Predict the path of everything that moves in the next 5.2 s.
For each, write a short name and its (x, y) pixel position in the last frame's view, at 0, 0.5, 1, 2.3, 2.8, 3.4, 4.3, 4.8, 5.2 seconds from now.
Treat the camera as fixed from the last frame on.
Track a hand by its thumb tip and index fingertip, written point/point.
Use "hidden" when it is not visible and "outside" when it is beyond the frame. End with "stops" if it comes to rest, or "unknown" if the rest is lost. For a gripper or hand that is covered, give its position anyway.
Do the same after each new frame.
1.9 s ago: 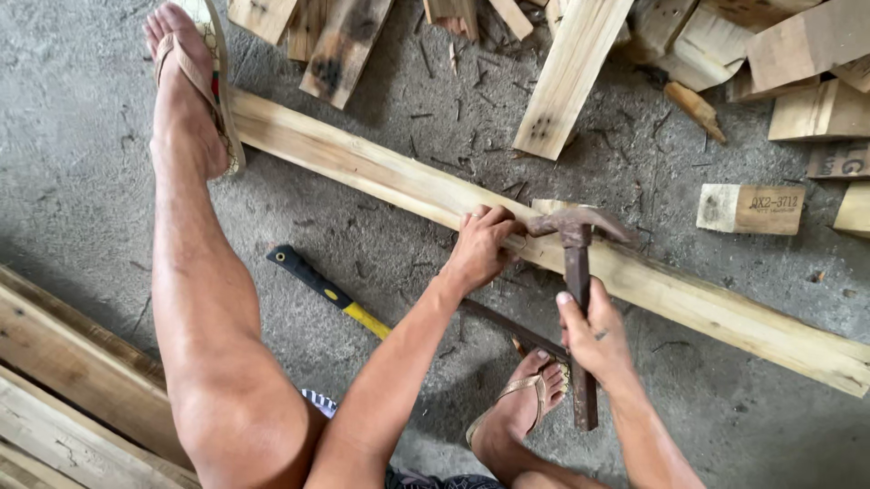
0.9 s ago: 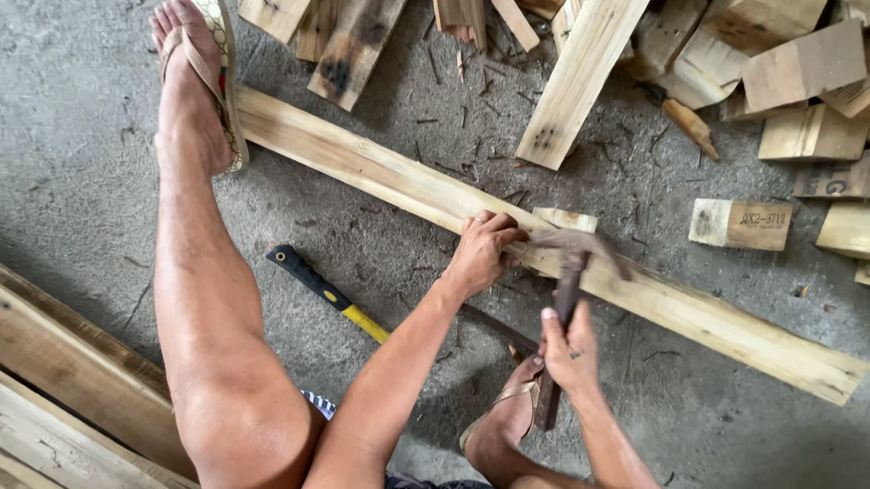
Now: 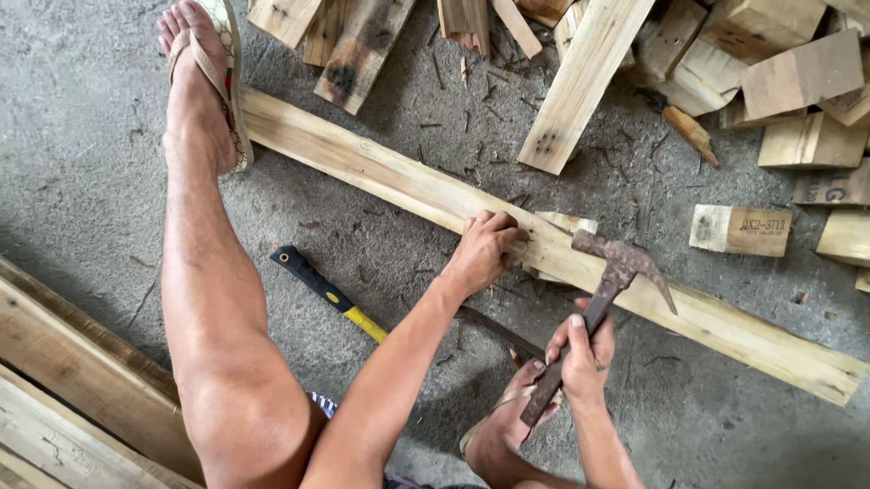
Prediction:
rusty metal claw hammer: (593, 315) (575, 318) (562, 323) (517, 325) (523, 315) (520, 310) (546, 300) (591, 303) (607, 249)
yellow and black handled hammer: (352, 312) (353, 315) (405, 288) (471, 234) (450, 240) (444, 237) (334, 330) stops
long pale wooden plank: (537, 246) (525, 233) stops
left hand: (514, 261)/(528, 230) (372, 326)/(374, 314) (417, 295)/(419, 266) (446, 252)/(441, 247) (438, 247)/(435, 243) (436, 244)/(434, 242) (478, 215)/(474, 173) (484, 214)/(477, 173) (488, 213)/(482, 172)
right hand: (573, 317)/(577, 302) (562, 316)/(558, 310) (560, 319)/(556, 305) (508, 324)/(514, 308) (507, 314)/(518, 295) (507, 311)/(519, 301) (537, 323)/(532, 287) (574, 312)/(587, 272) (594, 262)/(593, 246)

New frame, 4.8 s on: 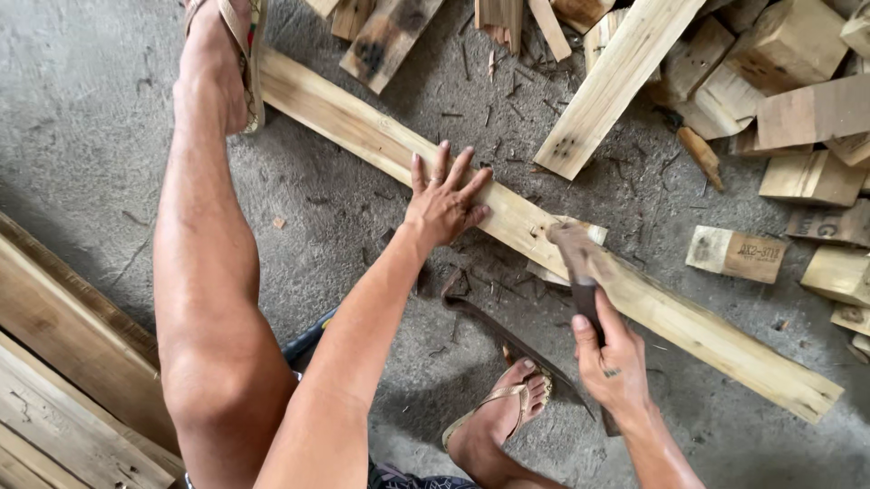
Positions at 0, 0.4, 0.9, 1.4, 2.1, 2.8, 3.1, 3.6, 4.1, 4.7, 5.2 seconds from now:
rusty metal claw hammer: (590, 310) (611, 259) (615, 232) (631, 338) (622, 334) (633, 287) (598, 260) (586, 204) (584, 195) (625, 231) (623, 226)
left hand: (491, 211)/(488, 170) (495, 211)/(493, 169) (500, 214)/(499, 169) (502, 216)/(503, 169) (495, 225)/(503, 169) (501, 257)/(507, 228) (496, 222)/(491, 177) (499, 224)/(497, 179) (502, 224)/(501, 180) (503, 227)/(501, 183) (497, 225)/(495, 183)
right hand: (573, 317)/(589, 279) (598, 270)/(597, 254) (600, 235)/(604, 227) (603, 342)/(613, 311) (617, 360)/(630, 299) (592, 291)/(617, 276) (565, 240)/(587, 242) (569, 169)/(610, 151) (576, 175)/(608, 157) (650, 195)/(693, 183) (653, 184)/(674, 180)

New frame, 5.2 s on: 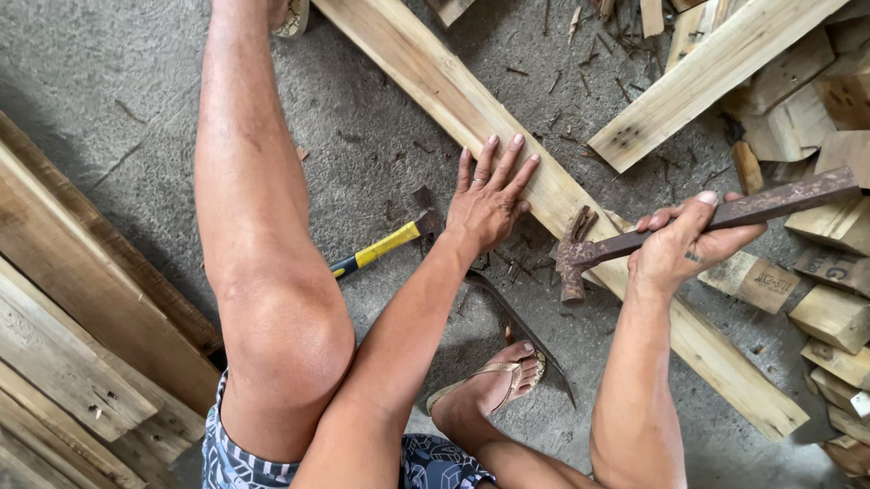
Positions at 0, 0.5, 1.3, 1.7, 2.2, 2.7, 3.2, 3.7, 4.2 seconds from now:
rusty metal claw hammer: (666, 232) (675, 296) (648, 244) (624, 257) (612, 294) (617, 291) (636, 296) (749, 305) (675, 304)
left hand: (530, 201)/(538, 156) (523, 206)/(529, 154) (567, 162)/(549, 184) (584, 114)/(552, 161) (605, 158)/(584, 185) (545, 151)/(533, 140) (552, 151)/(537, 142) (556, 152)/(536, 147) (560, 149)/(539, 146)
right hand: (713, 196)/(734, 197) (734, 268)/(752, 276) (713, 237)/(697, 240) (676, 282)/(659, 279) (624, 427)/(636, 351) (620, 343)/(623, 281) (627, 340)/(654, 294) (673, 356)/(687, 325) (661, 292)/(655, 281)

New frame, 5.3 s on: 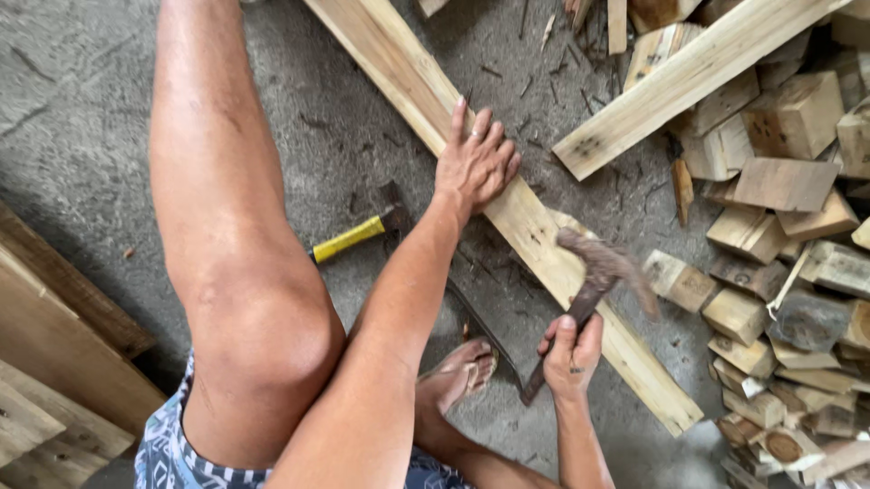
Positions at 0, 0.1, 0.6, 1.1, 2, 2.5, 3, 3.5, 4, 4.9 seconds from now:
rusty metal claw hammer: (579, 310) (580, 317) (518, 300) (504, 313) (524, 328) (518, 300) (561, 298) (612, 362) (555, 232) (598, 218)
left hand: (520, 154)/(499, 149) (518, 155)/(499, 148) (512, 152)/(489, 150) (512, 153)/(489, 150) (504, 155)/(482, 149) (507, 157)/(486, 151) (505, 158)/(485, 154) (521, 283)/(512, 275) (478, 271)/(470, 270) (536, 231)/(508, 226)
right hand: (560, 316)/(562, 308) (562, 314)/(565, 304) (531, 306)/(511, 299) (521, 311)/(503, 305) (510, 327)/(518, 315) (504, 319)/(512, 290) (539, 310)/(563, 279) (656, 394)/(578, 338) (573, 211)/(579, 209) (643, 167)/(643, 181)

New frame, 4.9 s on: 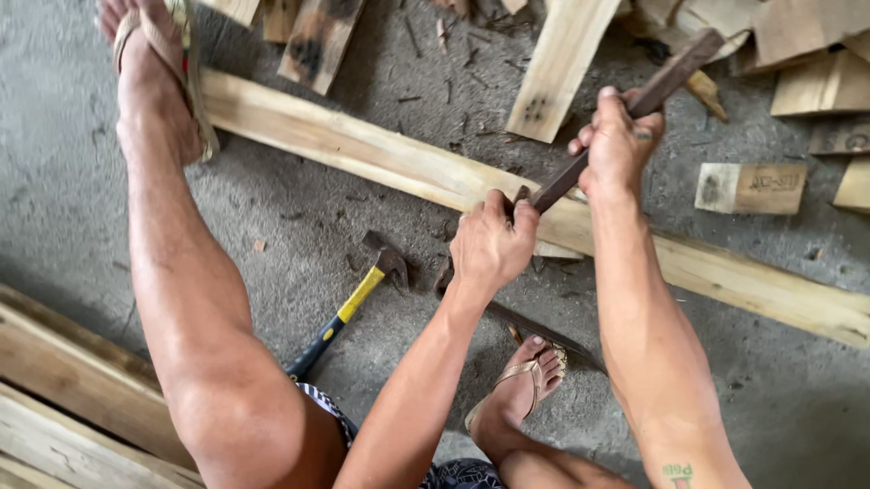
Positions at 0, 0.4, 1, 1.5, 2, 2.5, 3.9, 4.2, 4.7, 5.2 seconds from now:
rusty metal claw hammer: (585, 166) (567, 268) (642, 335) (662, 337) (560, 197) (533, 188) (800, 242) (834, 306) (628, 325) (610, 348)
long pale wooden plank: (523, 208) (523, 208) (525, 204) (516, 209) (511, 203) (507, 203) (522, 209) (521, 206) (509, 201) (458, 165)
left hand: (523, 210)/(503, 216) (505, 305)/(493, 294) (460, 193)/(464, 162) (477, 151)/(445, 139) (479, 156)/(457, 127) (482, 156)/(463, 129) (469, 156)/(459, 154) (467, 160)/(449, 143) (424, 184)/(447, 128) (402, 146)/(414, 151)
right hand: (607, 90)/(615, 104) (571, 230)/(592, 227) (643, 326)/(646, 326) (689, 320)/(698, 325) (498, 175)/(504, 158) (504, 169)/(508, 159) (844, 214)/(854, 221) (861, 273)/outside (609, 296)/(618, 312) (604, 329)/(612, 347)

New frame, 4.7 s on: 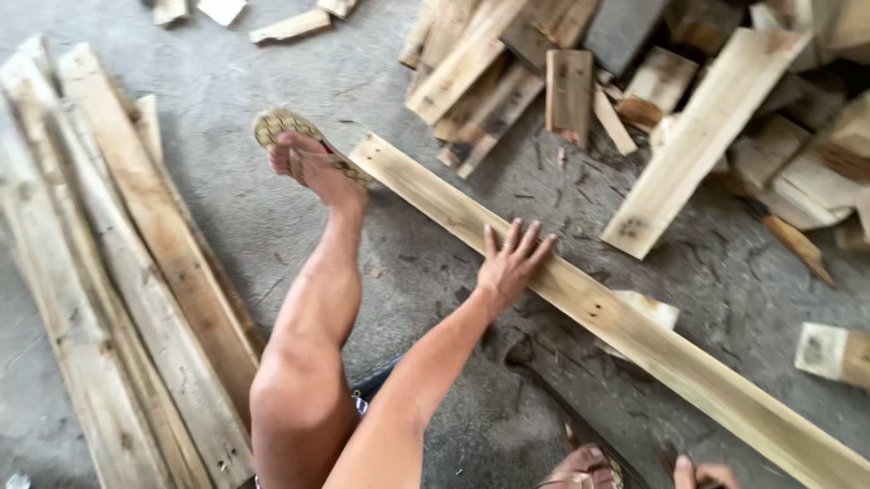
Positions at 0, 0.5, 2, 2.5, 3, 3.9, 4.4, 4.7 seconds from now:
rusty metal claw hammer: (707, 482) outside outside outside outside outside outside outside
yellow and black handled hammer: (387, 372) (387, 372) (387, 372) (387, 372) (387, 372) (435, 364) (593, 369) (652, 380)
long pale wooden plank: (595, 307) (554, 265) (540, 229) (445, 194) (407, 171) (419, 177) stops
left hand: (519, 276)/(552, 235) (511, 240)/(519, 247) (528, 259)/(555, 209) (553, 329)/(588, 257) (503, 278)/(536, 227) (435, 364)/(425, 345) (548, 380)/(553, 339) (596, 384)/(594, 356)
right hand: (688, 441)/(696, 463) (678, 482)/outside outside outside outside (611, 469)/(612, 458) (609, 470)/(605, 456) (605, 470)/(599, 462)

